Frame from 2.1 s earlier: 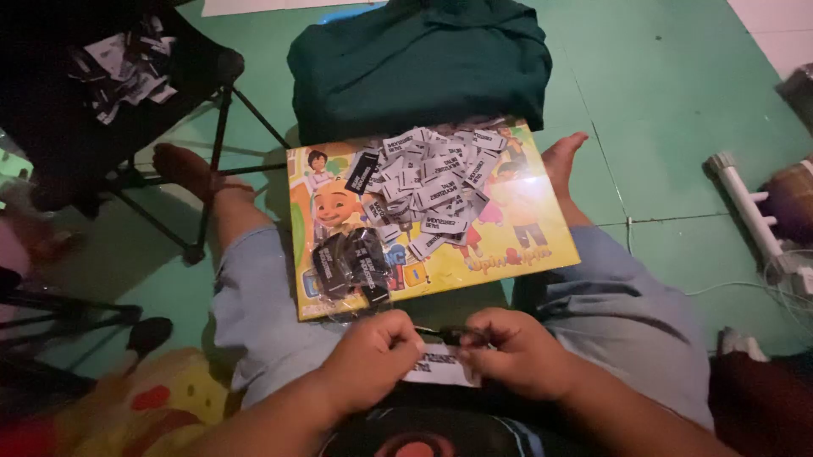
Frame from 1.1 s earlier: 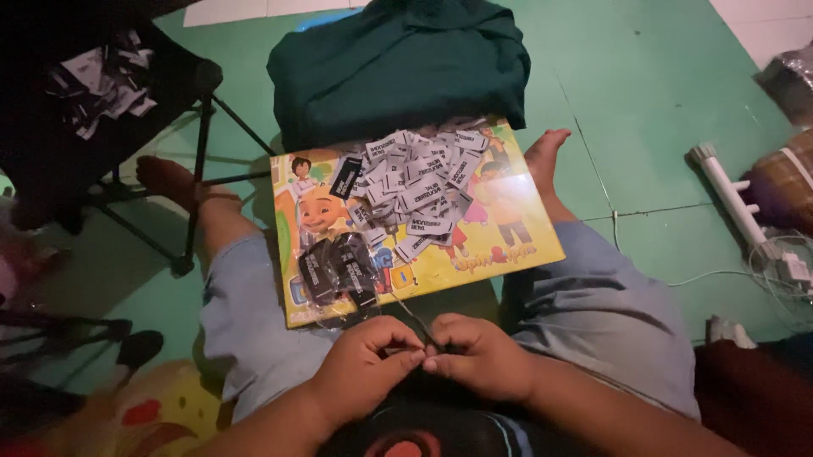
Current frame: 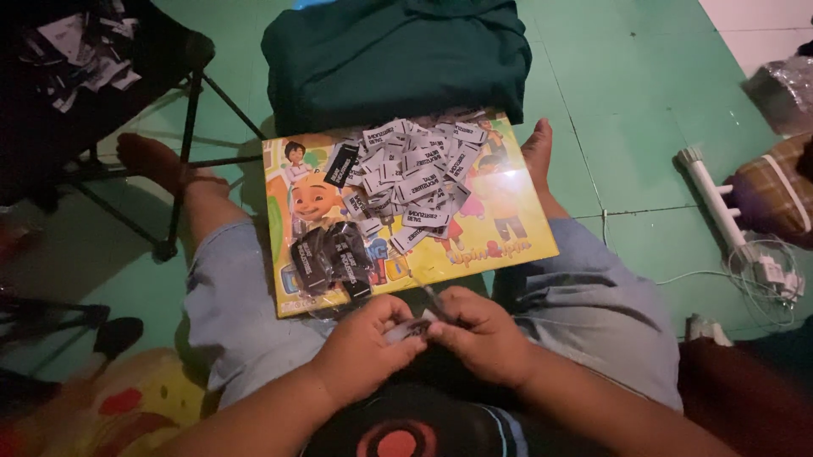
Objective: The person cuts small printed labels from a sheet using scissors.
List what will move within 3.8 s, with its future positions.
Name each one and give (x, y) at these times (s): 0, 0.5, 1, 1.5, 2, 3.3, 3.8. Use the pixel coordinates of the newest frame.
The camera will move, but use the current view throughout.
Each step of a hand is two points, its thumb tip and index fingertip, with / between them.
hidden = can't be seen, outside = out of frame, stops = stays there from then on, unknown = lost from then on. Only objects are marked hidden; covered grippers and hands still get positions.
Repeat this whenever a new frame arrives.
black-handled scissors: (433, 302) (453, 276) (445, 268) (452, 262) (445, 267) (427, 299) (437, 291)
white printed label: (406, 331) (420, 307) (421, 318) (417, 304) (414, 307) (407, 342) (373, 310)
left hand: (422, 343)/(408, 330) (390, 318)/(370, 300) (402, 329)/(385, 304) (387, 315)/(368, 301) (381, 313)/(360, 300) (398, 327)/(394, 335) (363, 304)/(372, 301)
right hand: (433, 331)/(432, 330) (454, 310)/(453, 318) (450, 316)/(454, 319) (457, 308)/(461, 321) (449, 311)/(455, 322) (422, 345)/(429, 346) (434, 331)/(444, 337)

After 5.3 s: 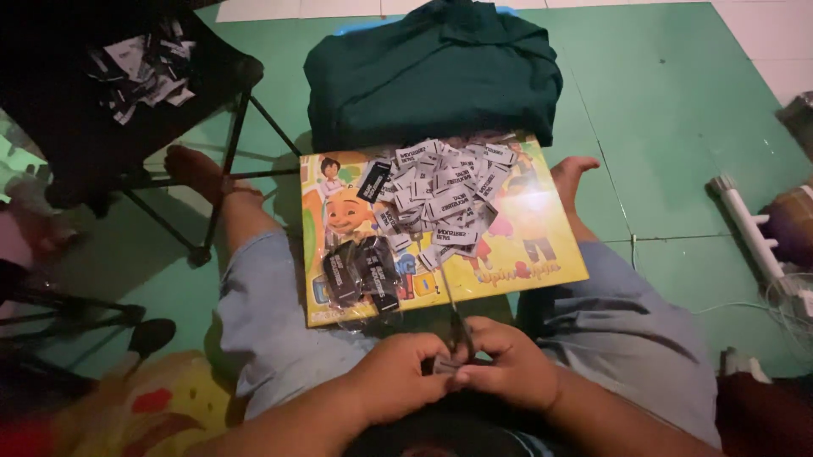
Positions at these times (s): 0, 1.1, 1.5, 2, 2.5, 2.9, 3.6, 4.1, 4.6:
black-handled scissors: (457, 322) (540, 197) (513, 204) (549, 209) (521, 261) (576, 193) (556, 201) (537, 221) (552, 229)
white printed label: (445, 366) (483, 255) (486, 284) (474, 332) (486, 328) (509, 307) (501, 303) (455, 291) (445, 224)
left hand: (459, 381)/(445, 375) (438, 314)/(448, 294) (489, 281)/(488, 275) (473, 296)/(472, 291) (503, 331)/(496, 310) (462, 304)/(459, 310) (455, 310)/(444, 290) (442, 291)/(438, 298) (415, 241)/(392, 221)
right hand: (455, 377)/(459, 370) (536, 258)/(524, 271) (507, 284)/(506, 295) (541, 290)/(548, 301) (517, 302)/(523, 319) (572, 254)/(567, 281) (562, 268)/(550, 270) (534, 258)/(534, 250) (533, 268)/(548, 245)

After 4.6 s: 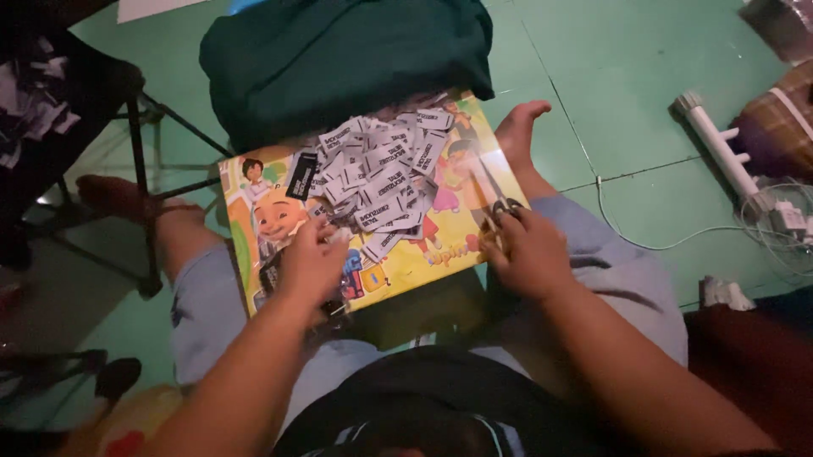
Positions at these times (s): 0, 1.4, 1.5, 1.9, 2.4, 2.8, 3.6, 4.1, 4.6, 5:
black-handled scissors: (498, 198) (495, 189) (491, 194) (487, 197) (482, 200) (481, 201) stops
white printed label: hidden hidden hidden hidden hidden (286, 296) (332, 341) (321, 354) (310, 367) (330, 372)
left hand: (350, 241)/(326, 222) (322, 312)/(312, 296) (316, 311)/(313, 298) (309, 305)/(308, 301) (305, 307)/(303, 309) (258, 293)/(274, 285) (344, 322)/(344, 323) (302, 326)/(305, 334) (305, 325)/(323, 335) (342, 343)/(342, 344)
right hand: (484, 244)/(496, 216) (480, 247)/(489, 214) (476, 251)/(488, 214) (475, 250)/(486, 215) (474, 251)/(484, 216) (475, 250)/(481, 217) (474, 253)/(480, 216) (427, 338)/(428, 324) (375, 314)/(373, 298) (375, 319)/(371, 293)

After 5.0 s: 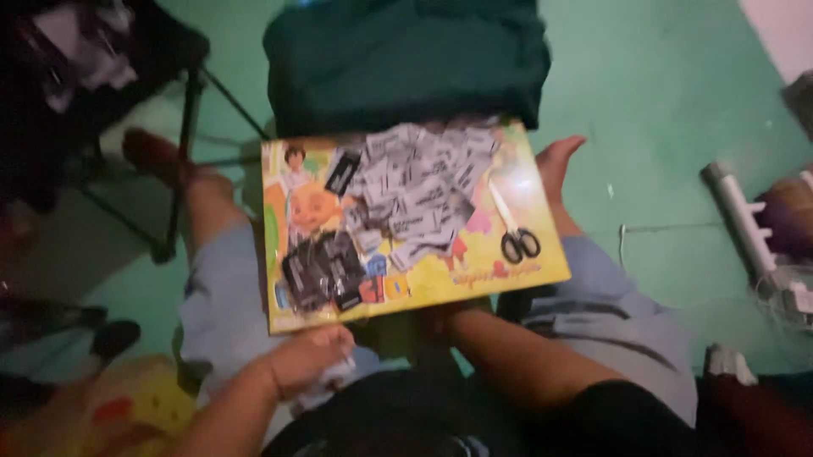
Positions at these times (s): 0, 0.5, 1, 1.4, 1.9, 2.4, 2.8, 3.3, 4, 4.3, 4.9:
clear bag of black labels: (323, 270) (323, 270) (323, 270) (323, 270) (342, 281) (347, 282) (343, 294) (346, 298) (332, 298) (321, 294) (309, 314)
white printed label: (333, 377) (337, 375) (341, 373) (316, 337) (330, 342) (338, 346) (345, 371) (359, 372) (352, 367) (340, 345) (318, 305)
white printed label: hidden hidden (332, 277) (342, 297) (380, 262) hidden hidden hidden hidden hidden hidden
left hand: (350, 349)/(349, 350) (376, 337)/(378, 354) (349, 346)/(348, 346) (334, 338)/(325, 320) (336, 309)/(331, 305) (347, 309)/(347, 308) (361, 334)/(357, 332) (359, 335)/(357, 336) (355, 341)/(345, 343) (341, 322)/(334, 323) (318, 289)/(320, 285)
right hand: (396, 334)/(394, 305) (369, 351)/(368, 300) (347, 304)/(338, 276) (372, 304)/(368, 294) (384, 251)/(389, 245) (358, 357)/(357, 349) (363, 321)/(365, 309) (370, 329)/(375, 324) (364, 353)/(348, 322) (382, 370)/(390, 366) (499, 346)/(510, 349)

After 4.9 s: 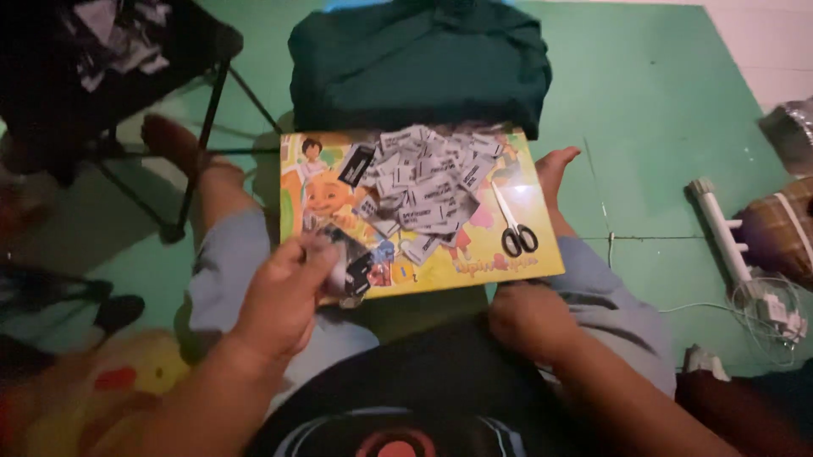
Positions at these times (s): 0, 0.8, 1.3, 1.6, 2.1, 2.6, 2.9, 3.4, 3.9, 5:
black-handled scissors: (511, 225) (499, 249) (529, 251) (504, 271) (523, 268) (494, 343) (472, 339) (484, 330) (478, 342) (422, 360)
white printed label: (333, 269) (403, 347) (397, 339) (414, 341) (419, 331) (410, 358) (409, 373) (411, 369) (412, 351) (379, 356)
left hand: (333, 254)/(335, 252) (416, 321)/(408, 313) (396, 309)/(416, 303) (402, 307)/(427, 298) (405, 306)/(428, 305) (415, 334)/(421, 351) (401, 348)/(405, 358) (399, 351)/(407, 356) (409, 333)/(421, 338) (398, 350)/(403, 354)
right hand: (493, 326)/(503, 328) (507, 286)/(517, 272) (530, 264)/(542, 285) (517, 276)/(519, 305) (560, 298)/(553, 304) (537, 385)/(549, 337) (500, 406)/(490, 357) (485, 384)/(474, 340) (478, 394)/(467, 366) (460, 441)/(454, 374)

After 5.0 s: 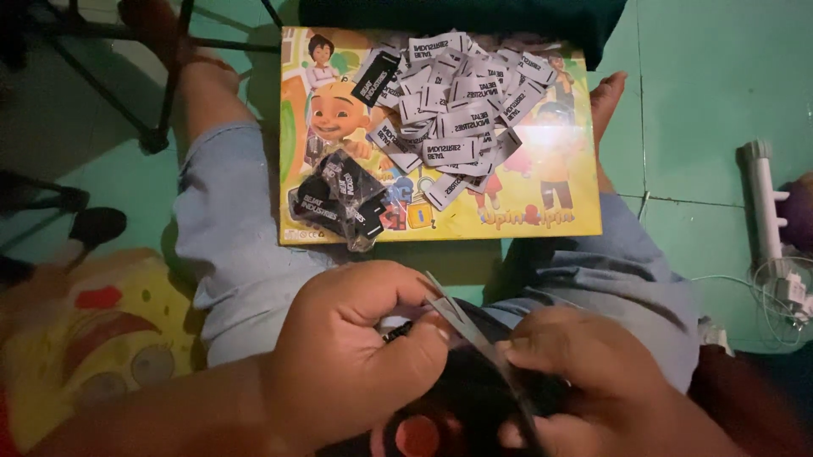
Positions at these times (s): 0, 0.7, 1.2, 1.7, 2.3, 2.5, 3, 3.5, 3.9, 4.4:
black-handled scissors: (499, 362) (502, 364) (500, 359) (511, 362) (508, 371) (511, 362) (518, 364) (514, 356) stops
white printed label: (413, 324) (414, 326) (417, 328) (446, 336) (424, 318) (431, 323) (440, 313) (440, 318) (435, 317) (426, 331)
left hand: (439, 320)/(443, 323) (444, 330)/(454, 335) (445, 326)/(460, 328) (452, 324)/(456, 326) (447, 323)/(459, 329) (449, 317)/(463, 323) (457, 307)/(458, 314) (444, 314)/(465, 313) (453, 316)/(454, 331) (461, 327)/(475, 350)
right hand: (506, 435)/(504, 353) (505, 434)/(503, 349) (502, 427)/(505, 349) (524, 433)/(507, 369) (548, 449)/(506, 364) (521, 449)/(507, 354) (530, 456)/(498, 353) (513, 444)/(513, 332) (500, 431)/(515, 325) (502, 436)/(514, 337)

